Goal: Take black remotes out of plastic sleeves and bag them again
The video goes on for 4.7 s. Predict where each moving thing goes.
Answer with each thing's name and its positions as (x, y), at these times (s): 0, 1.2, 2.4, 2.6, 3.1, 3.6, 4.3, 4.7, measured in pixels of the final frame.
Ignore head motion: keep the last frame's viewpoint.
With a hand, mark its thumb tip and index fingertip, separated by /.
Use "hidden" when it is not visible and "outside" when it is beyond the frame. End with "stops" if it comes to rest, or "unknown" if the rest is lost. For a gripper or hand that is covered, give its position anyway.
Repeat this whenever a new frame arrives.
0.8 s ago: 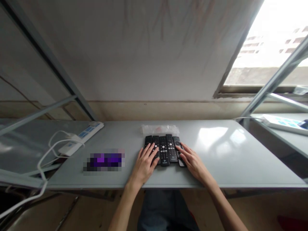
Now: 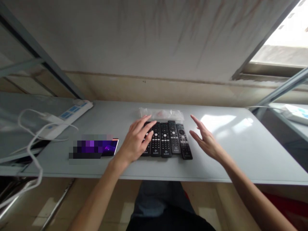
clear plastic sleeve: (162, 115) (162, 115) (162, 115) (162, 115) (165, 120) (165, 116) (163, 125) (164, 124)
left hand: (153, 133)/(158, 123) (149, 117)/(154, 118) (142, 116)/(147, 110) (144, 117)/(151, 111) (148, 119)/(157, 115) (145, 118)/(154, 112) (153, 119)/(159, 118) (154, 120)/(159, 122)
right hand: (189, 133)/(190, 117) (180, 121)/(175, 113) (177, 124)/(172, 118) (177, 124)/(172, 119) (177, 124)/(172, 121) (184, 119)/(179, 111) (173, 129)/(169, 126) (174, 128)/(171, 128)

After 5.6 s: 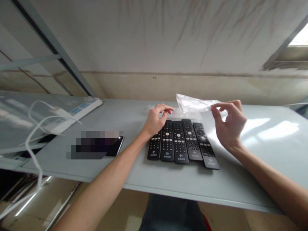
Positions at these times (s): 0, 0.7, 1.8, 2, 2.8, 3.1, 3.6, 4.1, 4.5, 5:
black remote control: (205, 145) (205, 145) (205, 145) (205, 145) (205, 145) (205, 145) (205, 145) (205, 145) (212, 141) (210, 116)
clear plastic sleeve: (197, 105) (185, 139) (169, 118) (167, 117) (163, 118) (158, 118) (154, 115) (152, 120) (150, 118) (150, 116)
left hand: (166, 113)/(174, 113) (174, 114)/(173, 116) (156, 113)/(162, 108) (171, 118)/(176, 112) (176, 121)/(183, 120) (176, 124)/(185, 123) (177, 123)/(178, 125) (175, 125)/(178, 125) (173, 121)/(176, 121) (172, 120)/(175, 118)
right hand: (213, 108)/(211, 110) (190, 129)/(184, 116) (188, 129)/(183, 129) (191, 127)/(185, 129) (191, 127)/(187, 129) (185, 135)/(177, 131) (187, 134)/(175, 131) (209, 157)/(214, 134) (221, 155)/(219, 137) (225, 100)/(223, 103)

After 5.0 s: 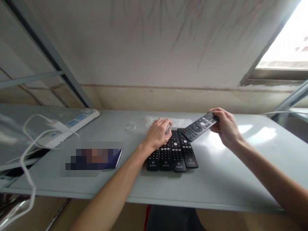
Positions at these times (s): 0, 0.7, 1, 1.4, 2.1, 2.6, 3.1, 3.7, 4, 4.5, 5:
black remote control: (200, 126) (172, 134) (182, 127) (175, 130) (159, 135) (179, 121) (207, 123) (218, 137) (222, 138) stops
clear plastic sleeve: (148, 127) (151, 127) (160, 127) (165, 131) (165, 135) (189, 117) (216, 117) (216, 132) (221, 135) stops
left hand: (169, 130)/(171, 128) (174, 136)/(175, 132) (176, 133)/(181, 118) (174, 132)/(173, 131) (175, 133)/(177, 133) (171, 128)/(172, 124) (186, 143)/(188, 126) (169, 128)/(170, 124) (167, 128)/(167, 124) (161, 124)/(167, 119) (154, 124)/(161, 123)
right hand: (213, 111)/(211, 114) (187, 135)/(190, 130) (199, 125)/(206, 122) (195, 128)/(197, 128) (183, 145)/(177, 141) (206, 121)/(213, 121) (211, 116)/(211, 120) (207, 128)/(210, 111) (185, 128)/(181, 118) (189, 126)/(185, 116) (197, 125)/(193, 114)

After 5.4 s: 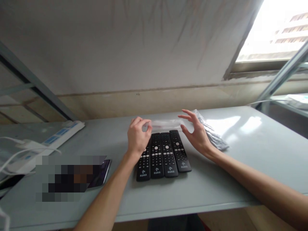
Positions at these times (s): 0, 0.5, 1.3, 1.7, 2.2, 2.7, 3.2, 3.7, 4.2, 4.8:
clear plastic sleeve: (164, 124) (143, 116) (155, 123) (160, 129) (157, 138) (152, 137) (147, 135) (144, 138) (141, 139) (140, 139)
left hand: (148, 123)/(151, 123) (149, 115)/(144, 117) (154, 121)/(148, 111) (152, 126)/(147, 106) (158, 132)/(168, 125) (159, 133)/(165, 124) (162, 135)/(164, 131) (165, 135)/(167, 133) (165, 137)/(167, 137) (164, 134)/(163, 136)
right hand: (184, 126)/(182, 111) (172, 139)/(168, 124) (179, 132)/(175, 132) (181, 127)/(180, 126) (174, 135)/(175, 132) (179, 129)/(177, 136) (176, 138)/(170, 139) (177, 143)/(164, 144) (169, 149)/(157, 144) (173, 144)/(163, 142)

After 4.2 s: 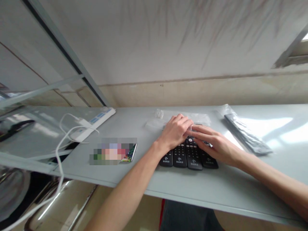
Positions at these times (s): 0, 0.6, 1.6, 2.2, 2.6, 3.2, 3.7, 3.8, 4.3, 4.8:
black remote control: (206, 152) (206, 152) (227, 134) (213, 133) (210, 124) (196, 130) (189, 128) (184, 128) (175, 129) (174, 130)
clear plastic sleeve: (168, 126) (167, 126) (161, 124) (162, 126) (162, 127) (171, 128) (174, 129) (176, 129) (175, 129) (180, 128)
left hand: (189, 129)/(191, 129) (188, 125)/(187, 128) (181, 124)/(183, 125) (184, 126)/(184, 124) (183, 127)/(184, 124) (194, 132)/(196, 126) (188, 129)/(190, 127) (189, 129)/(190, 127) (190, 129)/(190, 126) (191, 129)/(195, 120)
right hand: (195, 140)/(182, 134) (200, 135)/(188, 132) (231, 131)/(233, 116) (226, 115)/(224, 117) (228, 115)/(227, 116) (212, 125)/(211, 124) (213, 124)/(216, 127) (210, 127)/(209, 130) (203, 135)/(197, 129) (209, 130)/(202, 131)

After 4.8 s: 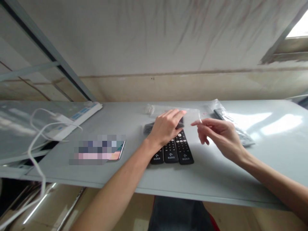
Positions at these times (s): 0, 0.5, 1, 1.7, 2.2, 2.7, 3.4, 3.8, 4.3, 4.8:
black remote control: (164, 125) (183, 110) (225, 120) (228, 127) (237, 129) stops
clear plastic sleeve: (170, 123) (197, 102) (225, 113) (224, 123) (232, 125) stops
clear plastic sleeve: (177, 112) (177, 112) (177, 112) (177, 112) (177, 112) (177, 112) (183, 103) (177, 107) (162, 84) (183, 114)
left hand: (182, 124)/(186, 114) (177, 120)/(182, 106) (190, 137)/(193, 120) (192, 143)/(191, 119) (195, 144)/(191, 118) (188, 127)/(188, 128) (185, 121)/(188, 110) (183, 116)/(181, 98) (163, 109)/(168, 87) (164, 108)/(166, 86)
right hand: (198, 125)/(192, 126) (205, 117)/(201, 108) (218, 106)/(222, 101) (215, 122)/(212, 101) (203, 128)/(190, 112) (207, 128)/(194, 113) (208, 124)/(203, 100) (206, 126)/(192, 111) (202, 127)/(195, 108) (203, 122)/(197, 119)

